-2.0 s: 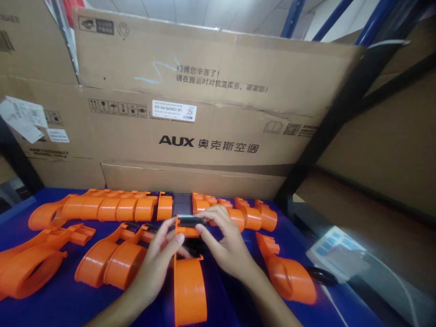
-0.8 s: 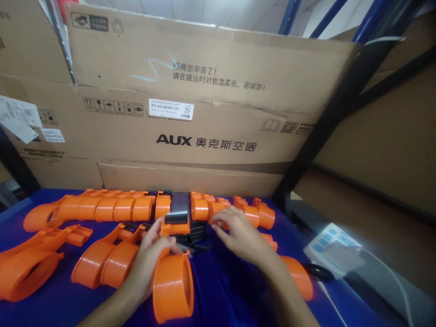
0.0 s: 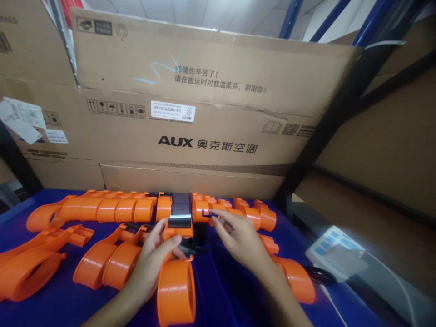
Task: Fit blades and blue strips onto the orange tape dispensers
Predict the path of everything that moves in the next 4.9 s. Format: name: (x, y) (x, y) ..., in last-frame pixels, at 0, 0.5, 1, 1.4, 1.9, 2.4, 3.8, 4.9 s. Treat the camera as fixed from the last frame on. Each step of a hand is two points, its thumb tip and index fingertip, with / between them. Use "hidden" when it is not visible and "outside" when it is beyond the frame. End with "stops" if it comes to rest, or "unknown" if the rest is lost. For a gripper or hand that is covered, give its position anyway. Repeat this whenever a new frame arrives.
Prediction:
orange tape dispenser: (176, 282) (179, 283) (179, 284) (179, 283) (180, 283) (180, 281) (180, 283) (172, 271)
small blue side cap: (208, 214) (202, 219) (200, 220) (204, 225) (207, 223) (199, 224) (201, 232) (163, 216)
left hand: (184, 233)/(180, 221) (184, 230)/(183, 220) (184, 231)/(182, 221) (184, 229)/(183, 220) (185, 230)/(183, 221) (182, 227)/(179, 219) (184, 231)/(179, 215) (162, 213)/(180, 216)
right hand: (216, 219)/(209, 213) (207, 218)/(209, 203) (203, 218)/(199, 205) (199, 223)/(198, 227) (202, 217)/(202, 230) (201, 221)/(197, 221) (202, 231)/(203, 233) (189, 242)/(192, 244)

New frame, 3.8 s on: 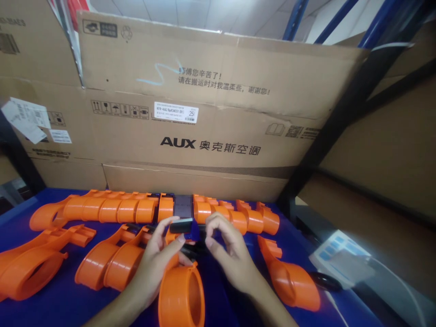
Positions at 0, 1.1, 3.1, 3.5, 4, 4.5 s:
orange tape dispenser: (181, 286) (173, 274) (180, 274) (201, 258) (202, 257) (193, 260)
small blue side cap: (203, 234) (165, 218) (168, 226) (170, 233) (171, 235) (169, 254)
blue plastic strip: hidden hidden (203, 217) (201, 227) (199, 228) (205, 239)
left hand: (186, 234)/(180, 217) (164, 215)/(182, 218) (167, 227)/(174, 216) (173, 233)/(168, 216) (177, 236)/(167, 213) (169, 255)/(158, 216)
right hand: (205, 234)/(205, 236) (190, 244)/(194, 246) (208, 227)/(208, 215) (206, 237)/(200, 219) (205, 238)/(198, 223) (205, 256)/(205, 219)

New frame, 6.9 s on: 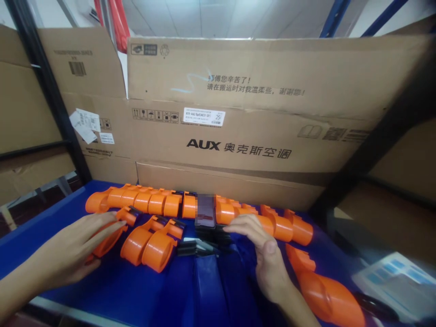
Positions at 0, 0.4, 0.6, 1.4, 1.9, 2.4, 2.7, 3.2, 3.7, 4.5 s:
orange tape dispenser: (109, 238) (118, 244) stops
orange tape dispenser: (157, 203) (157, 203) (157, 203) (157, 189) (229, 269) (223, 278) (199, 252) (198, 258) (199, 258) (204, 260)
left hand: (98, 248)/(125, 228) (101, 257)/(132, 228) (118, 237)/(137, 210) (157, 191)/(164, 178) (209, 286)/(246, 255) (222, 236)/(227, 225) (196, 218)/(195, 210) (196, 222)/(191, 210) (196, 223)/(191, 210) (200, 223)/(194, 210)
right hand: (272, 241)/(226, 231) (273, 240)/(227, 231) (276, 241)/(228, 232) (268, 238)/(229, 232) (244, 215)/(234, 211) (242, 214)/(234, 232) (219, 231)/(218, 233) (221, 248)/(219, 247) (220, 246)/(220, 249) (238, 214)/(240, 217)

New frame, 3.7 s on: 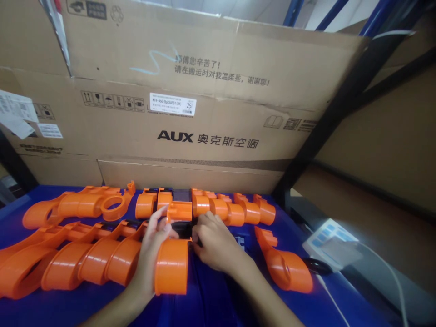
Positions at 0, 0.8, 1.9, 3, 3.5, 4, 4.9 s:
orange tape dispenser: (172, 259) (179, 260) (182, 266) (167, 263) (168, 265) (177, 266) (189, 276)
black roller: hidden hidden hidden hidden hidden (213, 221) (193, 215)
left hand: (169, 222)/(165, 207) (173, 221)/(169, 207) (177, 226)/(172, 209) (170, 221)/(175, 216) (170, 224)/(172, 214) (175, 225)/(170, 210) (183, 234)/(176, 210)
right hand: (196, 240)/(197, 243) (211, 206)/(214, 209) (212, 207)/(212, 209) (213, 216)/(207, 214) (220, 246)/(215, 244) (223, 224)/(220, 222) (206, 221)/(201, 214)

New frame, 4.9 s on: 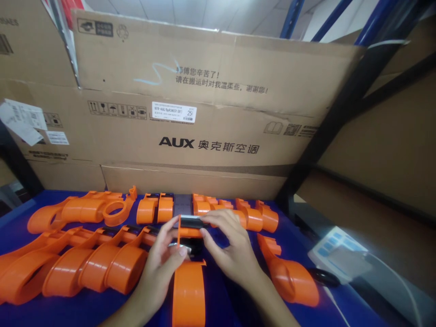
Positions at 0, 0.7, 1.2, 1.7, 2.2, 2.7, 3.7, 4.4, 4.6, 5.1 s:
orange tape dispenser: (189, 285) (179, 288) (184, 284) (186, 284) (184, 270) (184, 272) (184, 283) (183, 292) (182, 292) (176, 285)
black roller: (193, 222) (182, 228) (185, 230) (186, 230) (185, 216) (187, 221) (186, 222) (192, 231) hidden hidden
small blue side cap: hidden hidden (216, 226) (208, 230) (201, 222) (204, 228) (200, 233) (205, 238) (195, 238) (183, 226)
left hand: (183, 241)/(177, 216) (183, 238)/(179, 222) (187, 239)/(183, 223) (190, 235)/(186, 224) (188, 222)/(181, 211) (188, 225)/(185, 214) (187, 229)/(183, 216) (196, 242)/(192, 216) (195, 242)/(198, 223) (182, 222)/(190, 220)
right hand: (206, 228)/(201, 220) (218, 241)/(212, 244) (224, 219)/(223, 222) (210, 226)/(210, 221) (204, 223)/(209, 227) (206, 233)/(207, 238) (200, 233)/(205, 244) (208, 226)/(201, 214) (201, 229)/(200, 222) (208, 226)/(216, 240)

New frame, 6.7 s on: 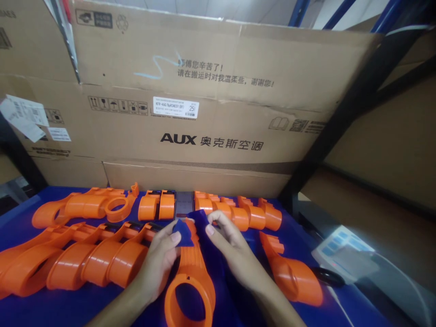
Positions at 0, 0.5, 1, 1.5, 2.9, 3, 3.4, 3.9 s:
orange tape dispenser: (190, 287) (204, 267) (203, 265) (175, 237) (200, 244) (197, 245) (125, 195) (133, 204)
black roller: hidden hidden hidden hidden (219, 193) (217, 191) (141, 178) hidden
small blue side cap: (182, 233) (178, 233) (179, 236) hidden (227, 210) (226, 206) hidden hidden
blue plastic strip: (202, 225) (207, 230) (199, 231) (197, 246) (217, 220) (214, 219) hidden hidden
left hand: (181, 231)/(190, 219) (177, 232)/(172, 216) (179, 237)/(176, 217) (176, 245)/(170, 213) (199, 260)/(207, 229) (193, 263)/(203, 230) (123, 208)/(142, 181) (132, 210)/(150, 190)
right hand: (206, 224)/(208, 226) (208, 239)/(206, 219) (203, 241)/(200, 221) (194, 259)/(196, 223) unknown

